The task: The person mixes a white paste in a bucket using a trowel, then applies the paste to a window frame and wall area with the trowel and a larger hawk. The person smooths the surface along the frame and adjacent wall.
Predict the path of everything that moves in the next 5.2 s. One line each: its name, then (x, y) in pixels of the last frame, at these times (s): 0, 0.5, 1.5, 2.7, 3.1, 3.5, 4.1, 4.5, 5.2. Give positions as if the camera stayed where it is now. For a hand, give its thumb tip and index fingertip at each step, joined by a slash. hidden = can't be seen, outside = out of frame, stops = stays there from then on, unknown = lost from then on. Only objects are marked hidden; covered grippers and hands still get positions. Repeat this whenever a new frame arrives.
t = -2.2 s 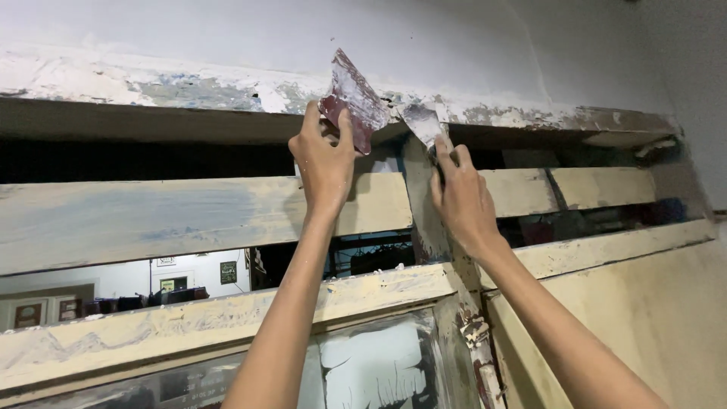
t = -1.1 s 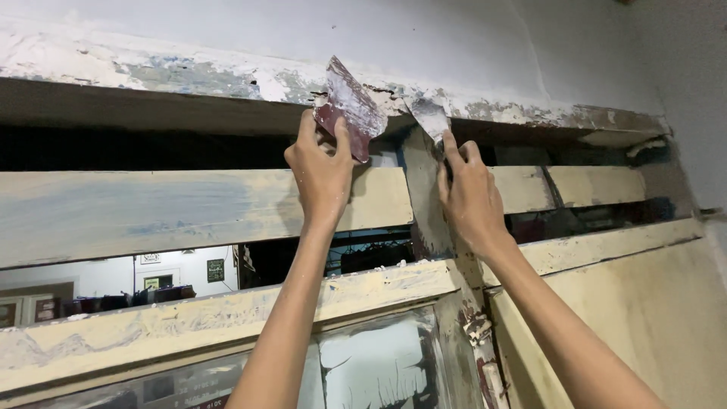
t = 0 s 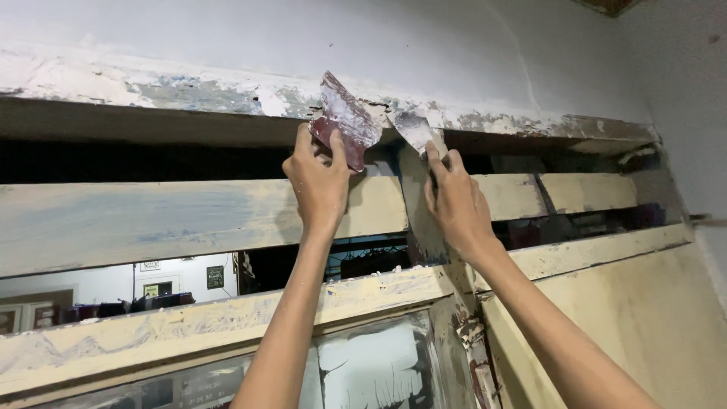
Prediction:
maroon plastic scraper: (345, 122) (343, 126) (333, 133) (356, 376) outside outside outside outside outside
putty knife with black-yellow handle: (423, 141) (434, 143) (433, 152) (487, 404) outside outside outside outside outside
left hand: (337, 132)/(322, 124) (335, 133)/(325, 129) (323, 144)/(313, 141) outside/(323, 404) outside outside outside outside outside
right hand: (432, 181)/(432, 142) (440, 175)/(443, 143) (444, 185)/(445, 150) outside outside outside outside outside outside

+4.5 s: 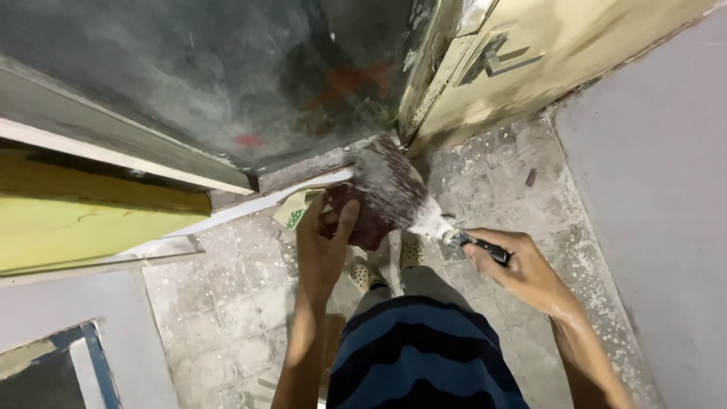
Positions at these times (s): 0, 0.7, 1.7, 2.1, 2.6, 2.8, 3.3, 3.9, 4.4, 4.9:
maroon plastic scraper: (381, 195) (394, 207) (387, 214) (363, 211) (376, 213) (375, 216) (377, 214) (376, 203) (377, 205) (357, 175)
putty knife with black-yellow handle: (446, 232) (456, 216) (452, 239) (456, 214) (448, 222) (449, 222) (437, 243) (449, 218) (418, 221) (402, 186)
left hand: (351, 204)/(348, 193) (374, 225)/(367, 214) (365, 236)/(354, 230) (340, 231)/(339, 224) (358, 235)/(345, 226) (358, 237)/(352, 232) (359, 232)/(355, 222) (359, 232)/(352, 221) (375, 228)/(370, 222) (352, 214)/(348, 202)
right hand: (475, 251)/(463, 234) (478, 240)/(452, 230) (471, 257)/(447, 249) (448, 256)/(464, 224) (455, 255)/(463, 231) (457, 256)/(465, 233) (448, 268)/(453, 246) (455, 253)/(462, 230) (419, 250)/(427, 230) (412, 215)/(409, 196)

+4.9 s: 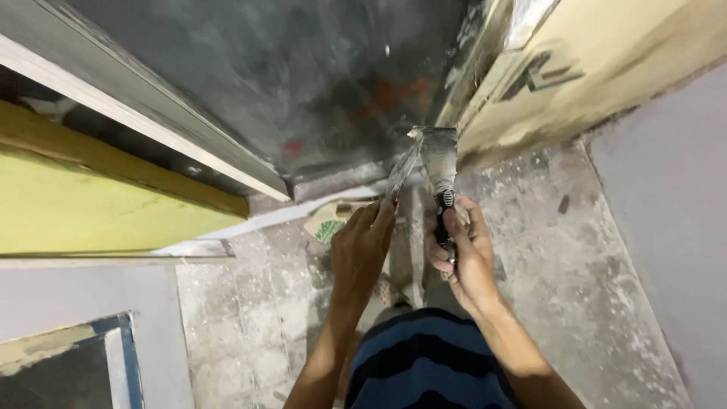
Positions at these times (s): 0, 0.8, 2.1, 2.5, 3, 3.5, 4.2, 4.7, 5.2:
maroon plastic scraper: (400, 176) (539, 51) outside hidden outside outside outside outside outside
putty knife with black-yellow handle: (443, 187) outside outside outside outside outside outside outside outside
left hand: (392, 212)/(389, 201) (540, 96)/(506, 92) outside outside outside outside unknown
right hand: (452, 216)/(449, 199) (683, 31)/(660, 5) outside outside outside outside outside outside outside

